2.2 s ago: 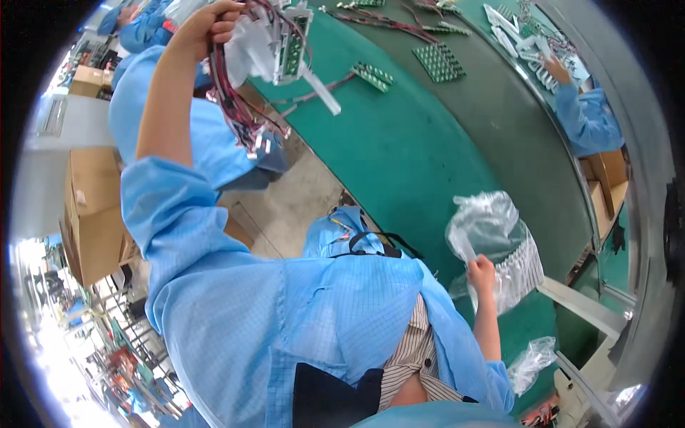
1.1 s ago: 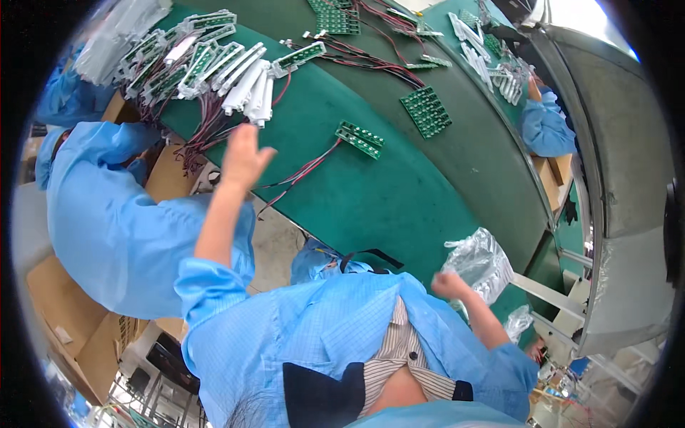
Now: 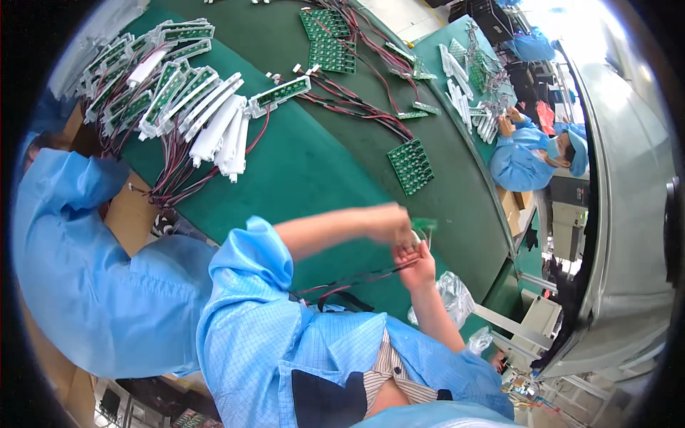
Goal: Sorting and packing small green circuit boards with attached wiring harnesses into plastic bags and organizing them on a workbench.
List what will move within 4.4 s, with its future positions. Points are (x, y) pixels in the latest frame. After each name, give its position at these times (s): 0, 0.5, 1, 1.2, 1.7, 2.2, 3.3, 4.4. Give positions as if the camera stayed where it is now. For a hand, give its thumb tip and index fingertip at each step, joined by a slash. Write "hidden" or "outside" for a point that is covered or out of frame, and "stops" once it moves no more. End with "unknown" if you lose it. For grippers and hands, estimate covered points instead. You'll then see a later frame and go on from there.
pair of narrow green boards with wires: (422, 227) (422, 244) (415, 242) (411, 246) (413, 242) (415, 245) (388, 271) (377, 284)
bunch of narrow green boards with wires: (415, 83) (415, 83) (415, 83) (417, 79) (466, 62) (417, 236) (427, 271) (425, 279)
green circuit board panel with wires: (411, 166) (411, 166) (411, 166) (411, 166) (411, 166) (411, 166) (411, 166) (440, 205)
left hand: (408, 232)/(405, 229) (391, 80)/(403, 69) (392, 50)/(399, 41) (393, 50)/(393, 47) (465, 75)/(465, 71) (421, 275)/(427, 260) (301, 285)/(300, 266) (427, 183)/(423, 175)
right hand: (426, 241)/(410, 233) (418, 254)/(399, 257) (398, 268)/(383, 275) (392, 273)/(379, 282) (397, 269)/(384, 276) (429, 263)/(412, 255) (378, 279)/(371, 280) (378, 311)/(376, 308)

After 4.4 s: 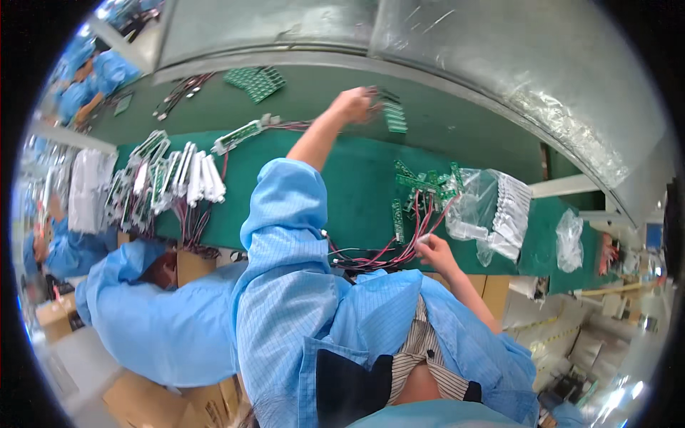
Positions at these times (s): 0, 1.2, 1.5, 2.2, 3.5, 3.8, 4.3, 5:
green circuit board panel with wires: (392, 111) (402, 230) (407, 222) (406, 218) (414, 225) (413, 227) (411, 220) (413, 226)
left hand: (365, 104)/(361, 102) (386, 193)/(378, 196) (392, 179)/(386, 187) (387, 162)/(369, 164) (416, 189)/(403, 193) (410, 188)/(402, 194) (410, 187)/(404, 194) (417, 194)/(409, 197)
right hand: (415, 245)/(415, 244) (394, 217)/(391, 206) (396, 207)/(389, 201) (398, 207)/(401, 199) (410, 208)/(407, 202) (421, 209)/(412, 205) (411, 213)/(407, 208) (409, 214)/(413, 210)

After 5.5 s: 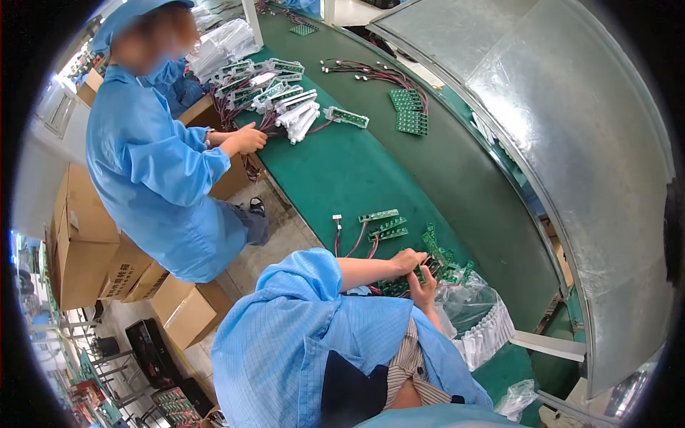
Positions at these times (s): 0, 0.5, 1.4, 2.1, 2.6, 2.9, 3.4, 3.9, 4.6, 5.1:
green circuit board panel with wires: (405, 284) (401, 279) (411, 273) (407, 279) (407, 255) stops
green circuit board panel with wires: (412, 122) (412, 122) (412, 122) (412, 122) (412, 122) (412, 122) (394, 63) (357, 63) (369, 188) (408, 225)
green circuit board panel with wires: (406, 101) (406, 101) (406, 101) (406, 101) (406, 101) (406, 101) (406, 101) (398, 108) (318, 146) (318, 146)
left hand: (425, 253)/(421, 266) (432, 262)/(424, 254) (415, 249)/(411, 259) (425, 242)/(419, 260) (403, 172)/(397, 171) (414, 147)/(406, 137) (441, 134)/(436, 134) (338, 63)/(337, 65) (337, 181)/(345, 177) (396, 201)/(395, 165)
right hand: (411, 273)/(414, 272) (414, 269)/(417, 271) (423, 255)/(412, 265) (437, 258)/(420, 266) (446, 277)/(446, 278) (438, 302)/(437, 303) (429, 315)/(430, 317) (423, 272)/(425, 273) (394, 236)/(417, 212) (438, 227)/(439, 213)

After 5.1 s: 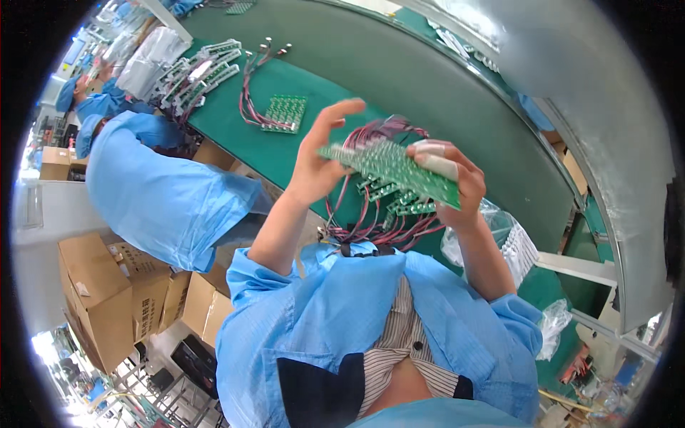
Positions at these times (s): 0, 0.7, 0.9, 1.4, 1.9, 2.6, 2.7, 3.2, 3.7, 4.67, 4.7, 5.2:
green circuit board panel with wires: (394, 171) (339, 136) (371, 172) (397, 215) (384, 208) (396, 194) (396, 198) (396, 207) (398, 204) (396, 204) (398, 204) (398, 217)
left hand: (367, 153)/(356, 112) (322, 146)/(327, 130) (333, 180)/(329, 174) (401, 177)/(391, 181) (387, 152)/(381, 172) (384, 158)/(380, 171) (387, 160)/(383, 173) (391, 163)/(389, 180) (397, 161)/(385, 163) (396, 164)/(386, 171) (396, 168)/(390, 178) (383, 175)/(387, 192)
right hand: (425, 172)/(422, 155) (373, 140)/(365, 136) (379, 172)/(380, 167) (391, 202)/(389, 192) (382, 198)/(386, 192) (396, 184)/(398, 177) (396, 187)/(398, 181) (391, 192)/(391, 187) (394, 192)/(398, 190) (402, 185)/(394, 194) (402, 184)/(393, 193) (393, 191)/(385, 202)

